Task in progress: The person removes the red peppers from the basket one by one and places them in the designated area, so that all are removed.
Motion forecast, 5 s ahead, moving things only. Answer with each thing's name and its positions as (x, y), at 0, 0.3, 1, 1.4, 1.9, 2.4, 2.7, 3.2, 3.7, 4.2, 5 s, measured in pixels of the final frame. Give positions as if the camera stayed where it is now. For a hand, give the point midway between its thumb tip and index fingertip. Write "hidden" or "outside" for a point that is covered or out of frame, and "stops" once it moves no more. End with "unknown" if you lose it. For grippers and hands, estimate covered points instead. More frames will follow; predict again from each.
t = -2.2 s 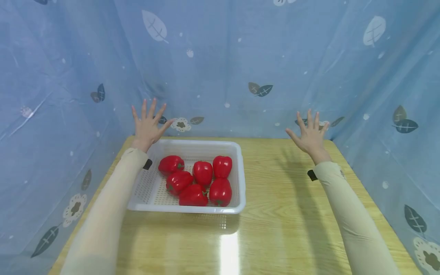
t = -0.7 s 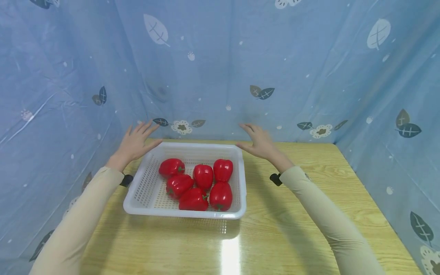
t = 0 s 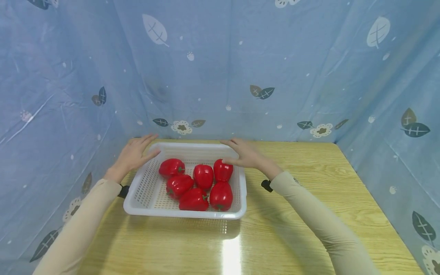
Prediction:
red bell pepper: (223, 170) (223, 170) (223, 170) (222, 171) (222, 170) (223, 167) (225, 163) (229, 156) (239, 152) (249, 149) (270, 155)
left hand: (158, 143) (159, 146) (162, 151) stops
right hand: (222, 152) (218, 159) (217, 168) (217, 170) (218, 171) (219, 167) (221, 162) (226, 155) (238, 149) (249, 146) (271, 151)

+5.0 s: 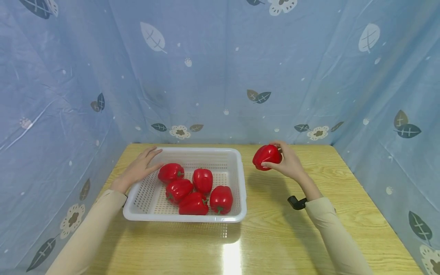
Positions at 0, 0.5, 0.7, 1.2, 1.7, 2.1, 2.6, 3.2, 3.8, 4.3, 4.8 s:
red bell pepper: (267, 157) (281, 163) (286, 165) (298, 168) (306, 171) (310, 170) stops
right hand: (269, 154) (283, 159) (289, 162) (302, 164) (310, 166) (315, 165) (313, 162) (314, 160) (303, 152) (285, 146) (265, 147)

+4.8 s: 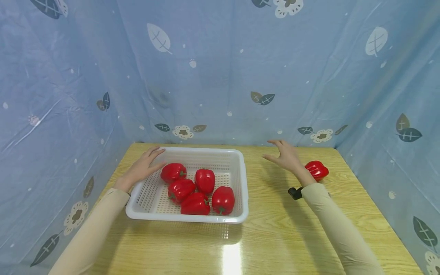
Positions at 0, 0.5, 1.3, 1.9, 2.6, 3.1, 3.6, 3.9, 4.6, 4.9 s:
red bell pepper: (223, 200) (223, 200) (223, 200) (223, 200) (223, 200) (223, 200) (225, 200) (224, 199) (226, 188) (231, 181)
right hand: (267, 149) (248, 151) (229, 166) (219, 183) (217, 196) (217, 199) (219, 200) (218, 198) (221, 186) (227, 179)

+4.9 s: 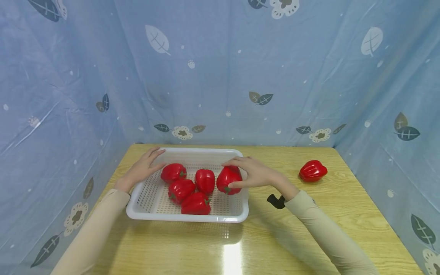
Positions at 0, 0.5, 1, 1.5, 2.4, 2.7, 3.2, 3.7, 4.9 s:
red bell pepper: (230, 180) (241, 175) (256, 175) (267, 177) (292, 188) (299, 191) (309, 193) (320, 193) (327, 191)
right hand: (226, 177) (241, 172) (256, 171) (268, 173) (294, 184) (303, 186) (313, 188) (323, 188) (331, 183)

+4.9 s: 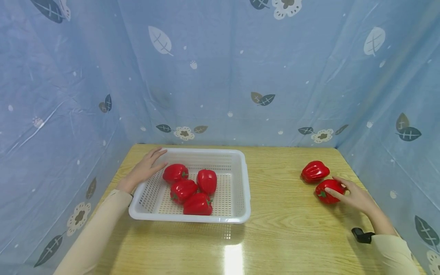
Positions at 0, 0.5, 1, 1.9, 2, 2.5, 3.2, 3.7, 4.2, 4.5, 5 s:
right hand: (333, 184) (332, 184) (334, 180) (316, 164) (312, 163) (293, 160) (269, 158) (253, 155) (236, 159) (229, 162) (220, 165)

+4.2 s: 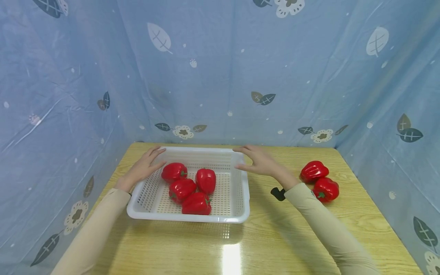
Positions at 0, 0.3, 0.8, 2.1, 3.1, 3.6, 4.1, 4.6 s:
red bell pepper: (206, 180) (206, 180) (206, 180) (206, 180) (206, 180) (208, 179) (208, 174) (214, 169)
right hand: (236, 159) (228, 162) (219, 165) (209, 178) (206, 180) (207, 179) (208, 173) (215, 168)

